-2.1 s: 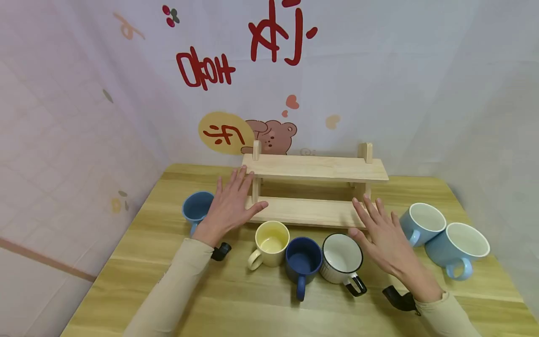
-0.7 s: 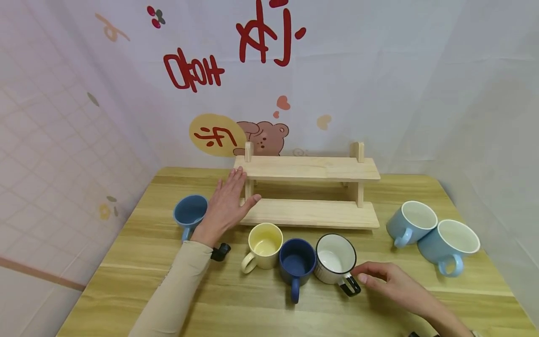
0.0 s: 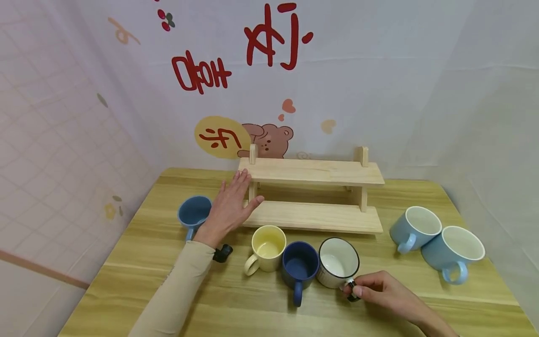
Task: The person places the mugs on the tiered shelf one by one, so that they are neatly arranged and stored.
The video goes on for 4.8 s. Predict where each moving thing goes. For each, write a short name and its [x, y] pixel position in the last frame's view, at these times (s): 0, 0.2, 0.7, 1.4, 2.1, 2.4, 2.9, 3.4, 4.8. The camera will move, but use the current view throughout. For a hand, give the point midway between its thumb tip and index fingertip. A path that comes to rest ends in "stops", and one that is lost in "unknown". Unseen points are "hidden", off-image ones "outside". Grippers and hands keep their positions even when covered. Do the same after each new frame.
white mug with black handle: [338, 262] [337, 262] [339, 249] [343, 207] [356, 176] [357, 169] [355, 160] [351, 158] [349, 157]
right hand: [353, 293] [355, 294] [359, 279] [361, 241] [370, 208] [368, 195] [362, 180] [357, 174] [363, 182]

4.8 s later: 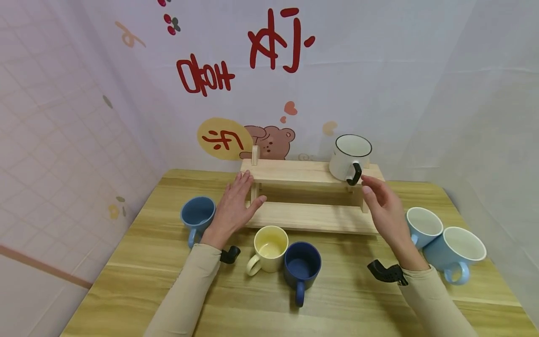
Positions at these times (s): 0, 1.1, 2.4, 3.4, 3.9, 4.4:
right hand: [365, 182] [357, 242] [315, 292] [301, 305] [312, 301] [328, 294]

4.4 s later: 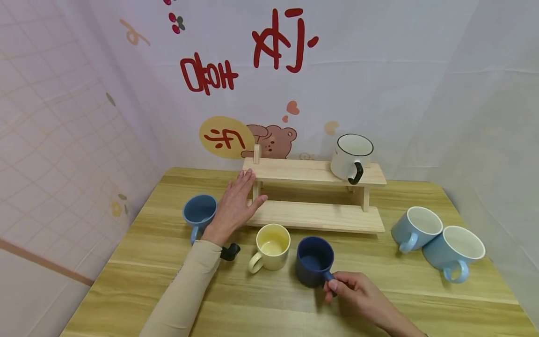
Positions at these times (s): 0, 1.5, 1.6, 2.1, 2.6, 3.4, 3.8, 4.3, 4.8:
dark navy mug: [314, 261] [318, 181] [317, 178] [317, 165] [317, 157] stops
right hand: [330, 291] [325, 207] [324, 203] [321, 186] [318, 174] [317, 165] stops

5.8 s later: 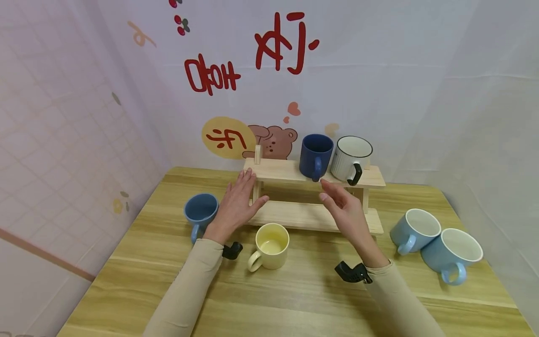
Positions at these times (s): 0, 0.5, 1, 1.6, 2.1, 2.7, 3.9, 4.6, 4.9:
steel blue mug: [201, 212] [201, 212] [201, 212] [201, 212] [201, 212] [201, 212] [209, 202] [238, 174] [249, 166]
left hand: [260, 186] [256, 189] [232, 200] [192, 219] [179, 233] [191, 233] [194, 223] [226, 196] [238, 186]
right hand: [322, 189] [333, 213] [348, 229] [349, 236] stops

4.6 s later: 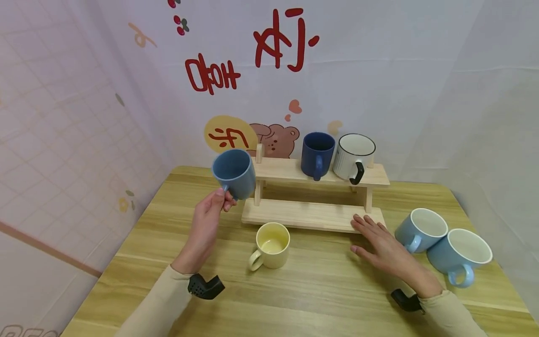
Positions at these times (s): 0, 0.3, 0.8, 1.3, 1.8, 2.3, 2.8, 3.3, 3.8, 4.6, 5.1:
steel blue mug: [235, 173] [246, 165] [267, 155] [277, 153] [280, 149] stops
left hand: [225, 195] [237, 185] [261, 173] [274, 166] [280, 162] [283, 162] [283, 163] [268, 172] [253, 197] [246, 227] [250, 247]

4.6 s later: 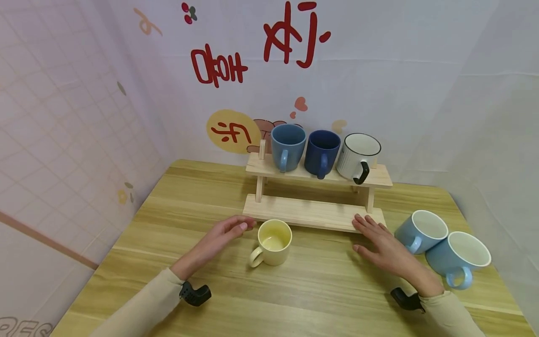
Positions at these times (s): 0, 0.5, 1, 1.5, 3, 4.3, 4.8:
pale yellow mug: [275, 242] [275, 242] [275, 242] [275, 242] [274, 219] [273, 196] [274, 196]
left hand: [249, 224] [252, 244] [258, 257] [261, 259] [263, 239] [277, 213] [275, 215]

